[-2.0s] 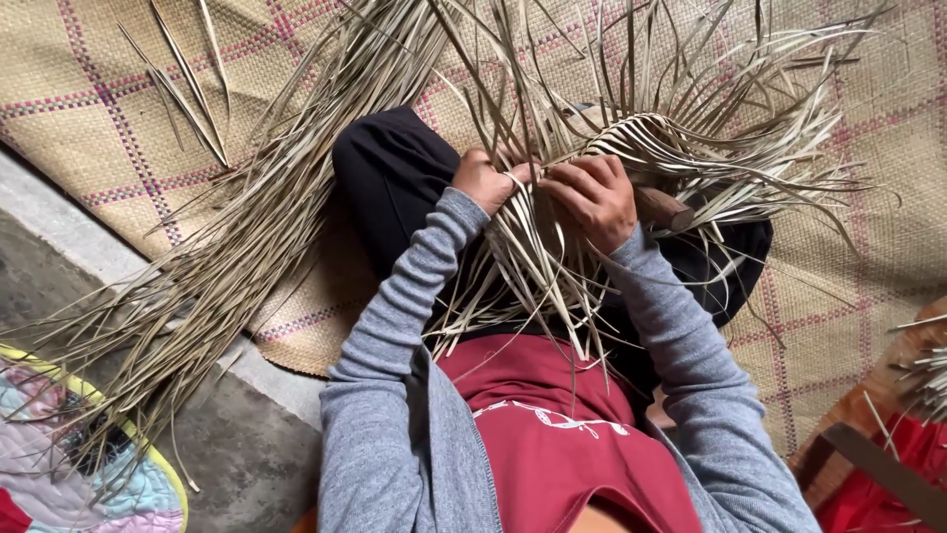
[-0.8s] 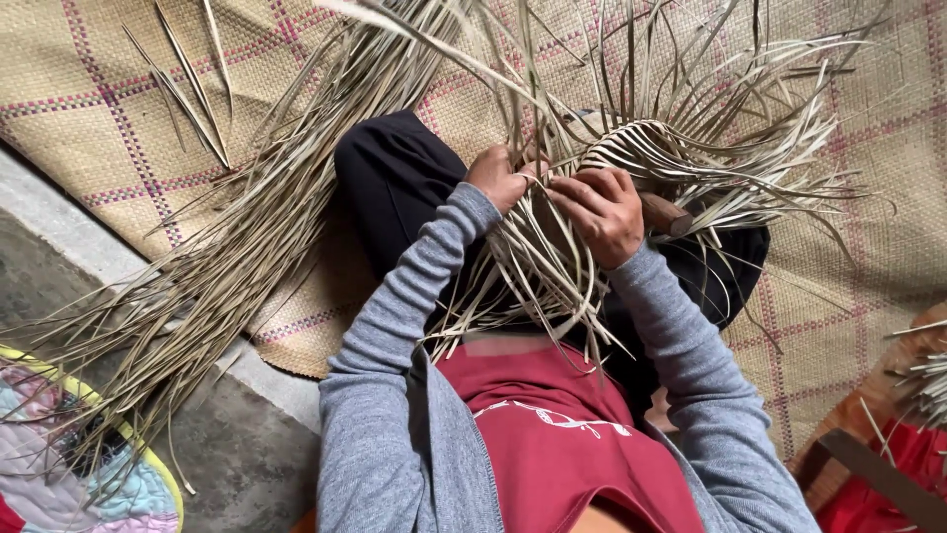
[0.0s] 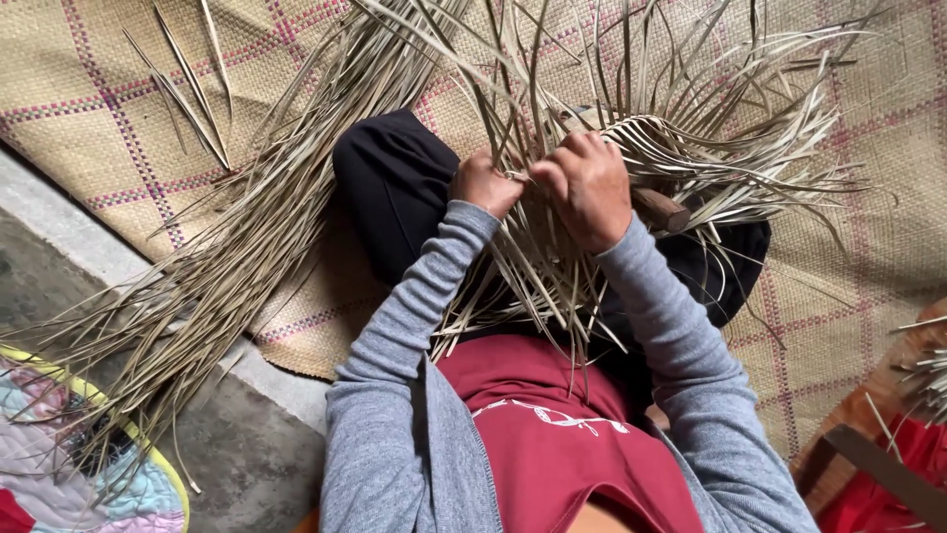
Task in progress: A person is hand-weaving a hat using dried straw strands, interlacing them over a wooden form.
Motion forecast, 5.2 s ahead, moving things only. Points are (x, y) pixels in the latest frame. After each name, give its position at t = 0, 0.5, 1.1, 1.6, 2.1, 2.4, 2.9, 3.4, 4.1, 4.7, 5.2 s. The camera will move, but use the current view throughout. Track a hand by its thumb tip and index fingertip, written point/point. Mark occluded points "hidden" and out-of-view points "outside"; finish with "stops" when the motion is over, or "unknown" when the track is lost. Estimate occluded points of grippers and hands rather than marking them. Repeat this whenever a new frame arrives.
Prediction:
left hand: (521, 176)/(511, 174) (537, 159)/(514, 161) (516, 121)/(498, 143) (542, 165)/(533, 154) (549, 167)/(536, 162) (553, 169)/(539, 164) (550, 167)/(536, 165) (549, 167)/(539, 154) (558, 169)/(552, 165) (555, 167)/(550, 161) (546, 162)/(542, 163)
right hand: (532, 164)/(553, 169) (516, 297)/(491, 287) (591, 156)/(595, 114) (542, 166)/(551, 160) (573, 184)/(561, 178) (558, 180)/(555, 173) (562, 103)/(571, 107) (552, 161)/(562, 157) (557, 197)/(569, 172) (572, 142)/(564, 145) (561, 141)/(580, 146)

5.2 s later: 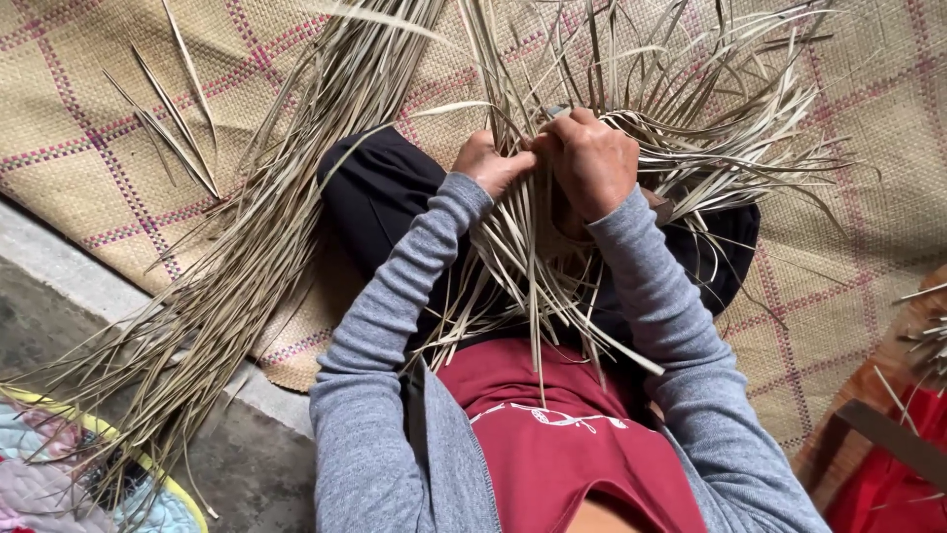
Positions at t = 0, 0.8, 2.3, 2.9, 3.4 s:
left hand: (527, 159)/(523, 161) (531, 150)/(509, 156) (544, 164)/(546, 155) (554, 159)/(549, 154) (540, 181)/(529, 171)
right hand: (537, 137)/(557, 141) (543, 134)/(548, 128) (558, 170)/(548, 166) (552, 144)/(568, 153) (546, 134)/(555, 133)

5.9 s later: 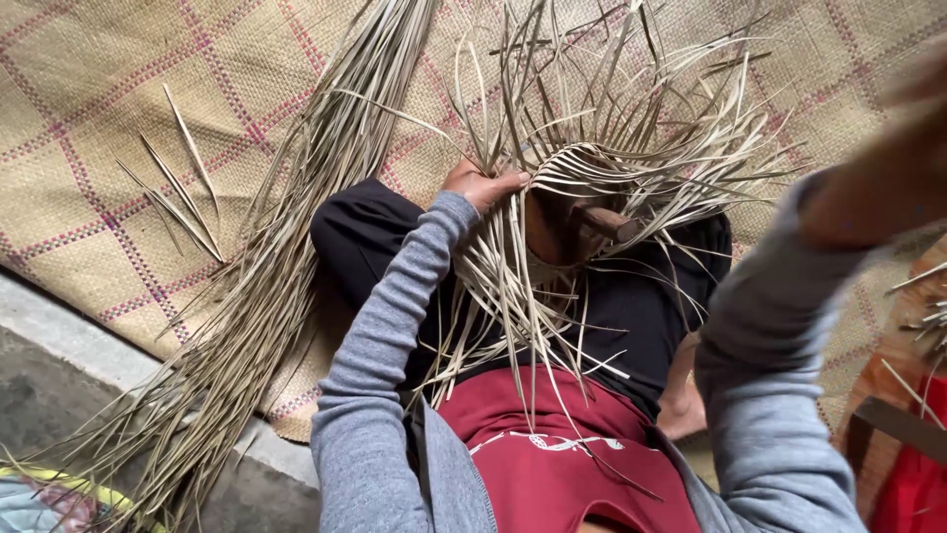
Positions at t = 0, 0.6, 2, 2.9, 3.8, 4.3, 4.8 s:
partly woven straw hat on wooden form: (559, 200) (539, 203) (535, 210) (533, 207) (548, 200) (558, 194) (544, 203)
left hand: (529, 183)/(512, 181) (465, 177)/(468, 175) (462, 196)/(473, 212) (474, 209)/(469, 210) (488, 208)/(478, 204) (520, 180)/(483, 186) (475, 192)/(469, 201)
right hand: outside/(896, 95) (517, 282)/(510, 276) (490, 251)/(460, 248) (534, 327)/(498, 308) (521, 250)/(516, 243) (517, 134)/(521, 132) (483, 241)/(478, 195)

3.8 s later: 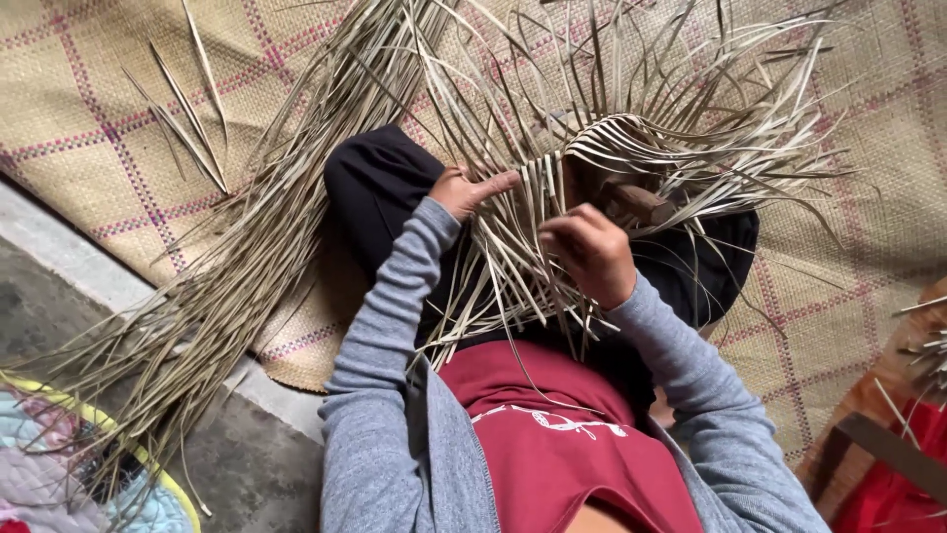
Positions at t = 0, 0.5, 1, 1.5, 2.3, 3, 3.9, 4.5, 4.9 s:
partly woven straw hat on wooden form: (577, 187) (587, 181) (567, 189) (555, 197) (549, 195) (555, 197) (570, 189) (578, 186) (579, 184)
left hand: (511, 187)/(499, 181) (548, 161)/(507, 163) (497, 167)/(489, 176) (484, 168)/(481, 176) (481, 169)/(489, 175) (482, 181)/(468, 209) (515, 211)/(493, 193) (559, 163)/(516, 168) (539, 157)/(505, 154)
right hand: (544, 236)/(540, 228) (556, 111)/(560, 110) (504, 222)/(508, 172) (487, 149)/(467, 148) (459, 166)/(450, 155) (491, 170)/(479, 164) (522, 245)/(557, 224) (510, 259)/(545, 211) (547, 183)/(557, 138)

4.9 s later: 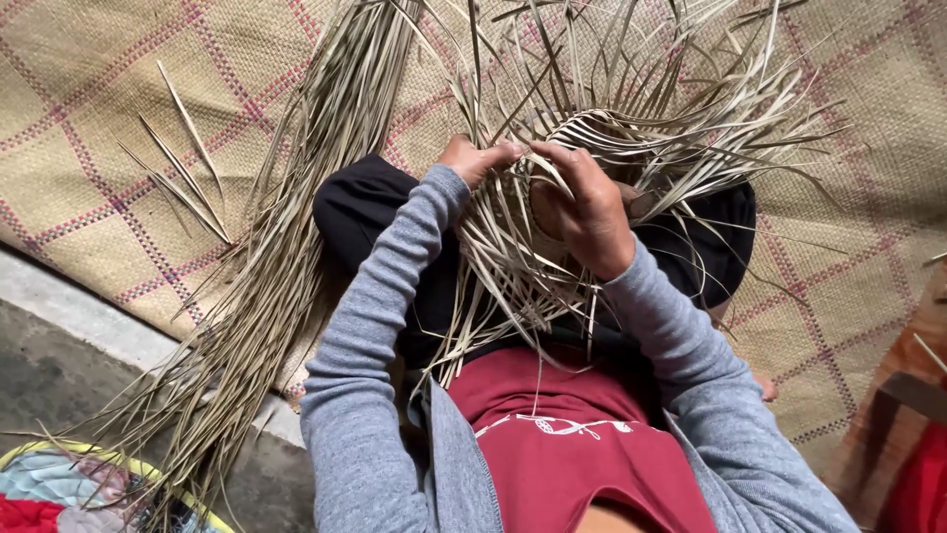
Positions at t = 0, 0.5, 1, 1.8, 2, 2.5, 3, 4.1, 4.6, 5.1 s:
left hand: (524, 159)/(494, 159) (542, 179)/(510, 183) (532, 166)/(516, 159) (554, 166)/(509, 148) (553, 164)/(512, 137) (376, 138)/(377, 96) (472, 209)/(466, 204) (470, 172)/(481, 171) (443, 120)/(468, 109) (472, 201)/(466, 193)
right hand: (527, 186)/(528, 141) (544, 253)/(541, 247) (533, 167)/(534, 134) (439, 247)/(445, 248) (439, 261)/(445, 260) (438, 271)/(436, 265) (428, 281)/(433, 280) (471, 192)/(484, 188) stops

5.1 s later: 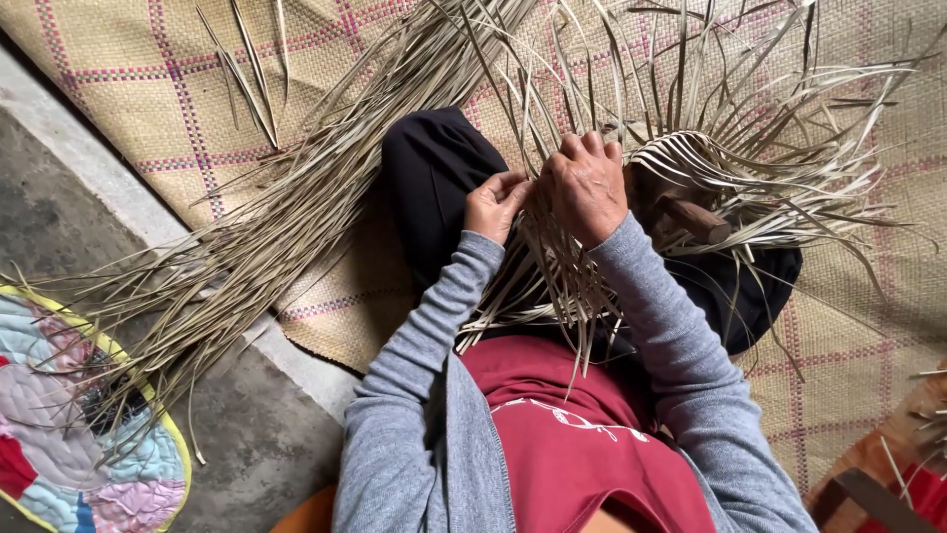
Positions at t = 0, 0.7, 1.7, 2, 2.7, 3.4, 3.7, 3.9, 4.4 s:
left hand: (531, 186)/(526, 176) (527, 194)/(527, 188) (518, 185)/(515, 190) (517, 184)/(513, 190) (533, 184)/(531, 188) (529, 199)/(526, 197) (519, 197)/(525, 195) stops
right hand: (540, 182)/(555, 174) (544, 181)/(559, 177) (603, 233)/(636, 163) (535, 198)/(536, 190) (633, 187)/(628, 166) (533, 183)/(537, 189) (546, 174)/(547, 179) (540, 207)/(536, 204) (544, 147)/(539, 154)

